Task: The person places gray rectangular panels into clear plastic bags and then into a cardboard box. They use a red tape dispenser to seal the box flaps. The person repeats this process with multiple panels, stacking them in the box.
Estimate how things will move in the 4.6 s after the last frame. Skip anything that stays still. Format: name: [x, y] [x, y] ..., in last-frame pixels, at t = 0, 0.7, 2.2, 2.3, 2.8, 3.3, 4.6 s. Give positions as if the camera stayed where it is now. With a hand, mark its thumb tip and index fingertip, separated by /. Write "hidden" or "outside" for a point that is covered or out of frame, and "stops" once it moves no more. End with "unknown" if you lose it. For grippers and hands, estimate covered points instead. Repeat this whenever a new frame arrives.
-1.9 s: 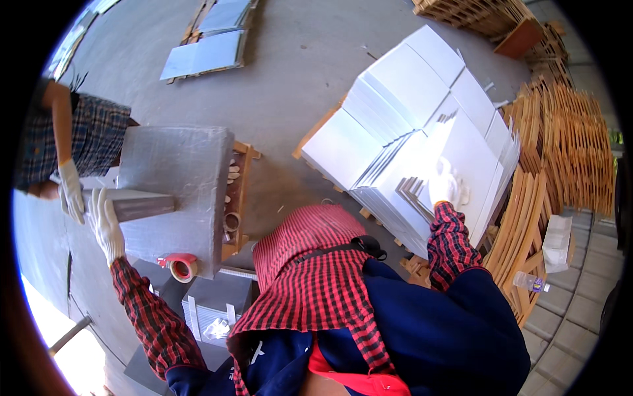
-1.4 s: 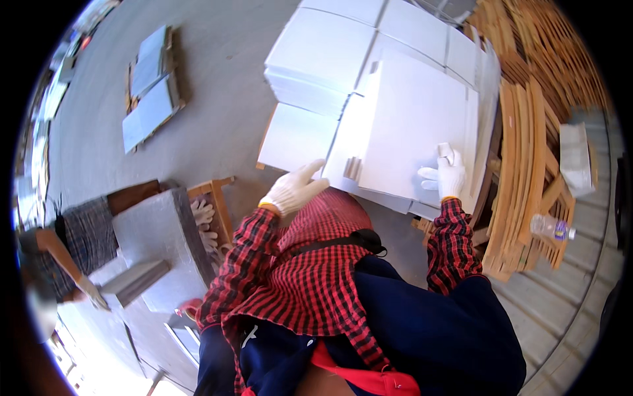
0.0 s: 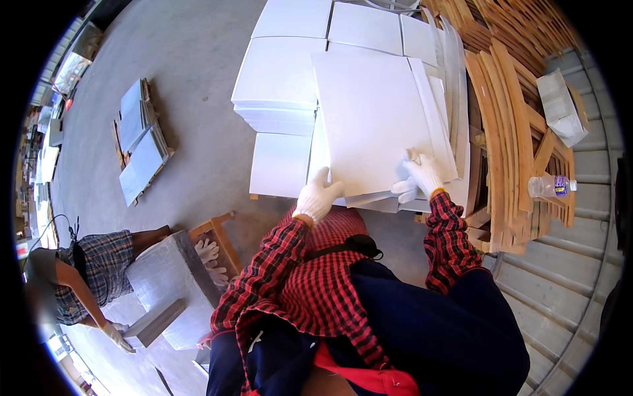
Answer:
white cardboard box: [368, 121] [189, 148] [154, 339] [149, 348] [145, 358] [153, 365] [144, 364]
spare white work gloves: [407, 184] [410, 153] hidden hidden hidden hidden hidden
left hand: [342, 184]/[328, 170] [172, 245]/[175, 232] [188, 369]/[181, 366] [181, 390]/[169, 386] [164, 387]/[147, 382] outside/[170, 390] outside
right hand: [405, 160]/[414, 163] [387, 102]/[392, 92] [82, 273]/[84, 284] [87, 271]/[92, 282] [106, 293]/[98, 309] [101, 315]/[106, 308] [109, 315]/[120, 311]

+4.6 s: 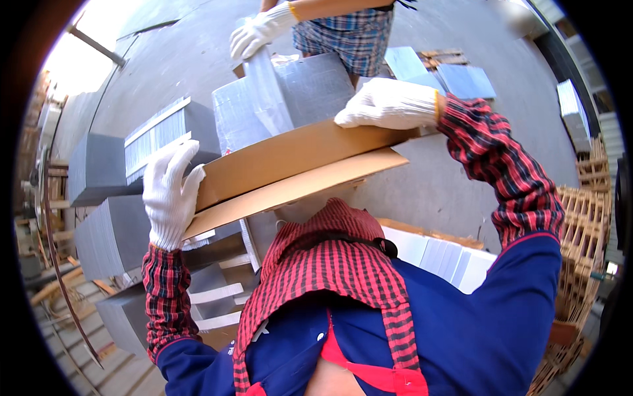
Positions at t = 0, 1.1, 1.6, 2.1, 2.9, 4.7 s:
white cardboard box: [297, 173] [305, 159] [340, 132] [339, 138] [315, 168] [491, 90]
left hand: [197, 169]/[199, 152] [247, 175]/[241, 154] [259, 189]/[243, 166] [279, 178]/[275, 160] [279, 201]/[292, 185] [414, 108]/[427, 114]
right hand: [349, 121]/[341, 125] [347, 139]/[352, 129] [431, 137]/[449, 86] [392, 121]/[388, 106] [359, 159]/[353, 112] [515, 192]/[505, 168]

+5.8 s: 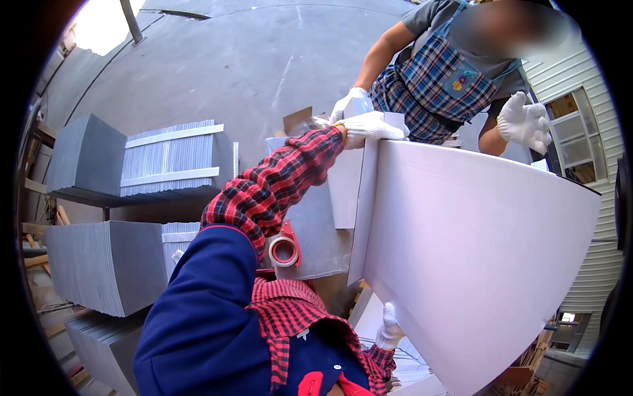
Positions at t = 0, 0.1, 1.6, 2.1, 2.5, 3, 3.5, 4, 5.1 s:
white cardboard box: [465, 247] [460, 225] [411, 146] [401, 151] [398, 152] [397, 148] [352, 162] [357, 168] [362, 163]
left hand: [384, 125]/[391, 121] [390, 111]/[384, 104] [439, 78]/[429, 74] [446, 82]/[442, 77] [447, 74]/[441, 70] [428, 50]/[413, 50] [378, 108]/[373, 104] [360, 121]/[361, 115] [357, 144]/[347, 132]
right hand: [387, 296]/[406, 288] [388, 276]/[397, 270] [359, 215]/[373, 211] [438, 197]/[500, 195] [430, 194]/[472, 196] [423, 169]/[468, 156] [378, 196]/[409, 183] [387, 225]/[420, 201] [394, 217]/[394, 192]

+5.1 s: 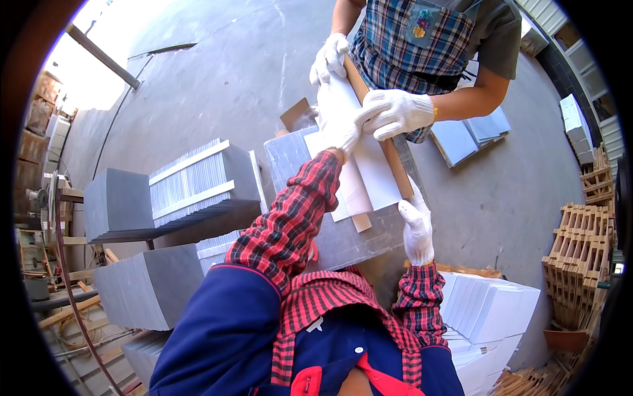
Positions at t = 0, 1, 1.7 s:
white cardboard box: [364, 148] [345, 154] [345, 154]
left hand: [360, 129]/[351, 119] [207, 172]/[211, 161] [271, 215]/[288, 247]
right hand: [401, 203]/[401, 175] [328, 246]/[329, 228] [332, 249]/[331, 225]

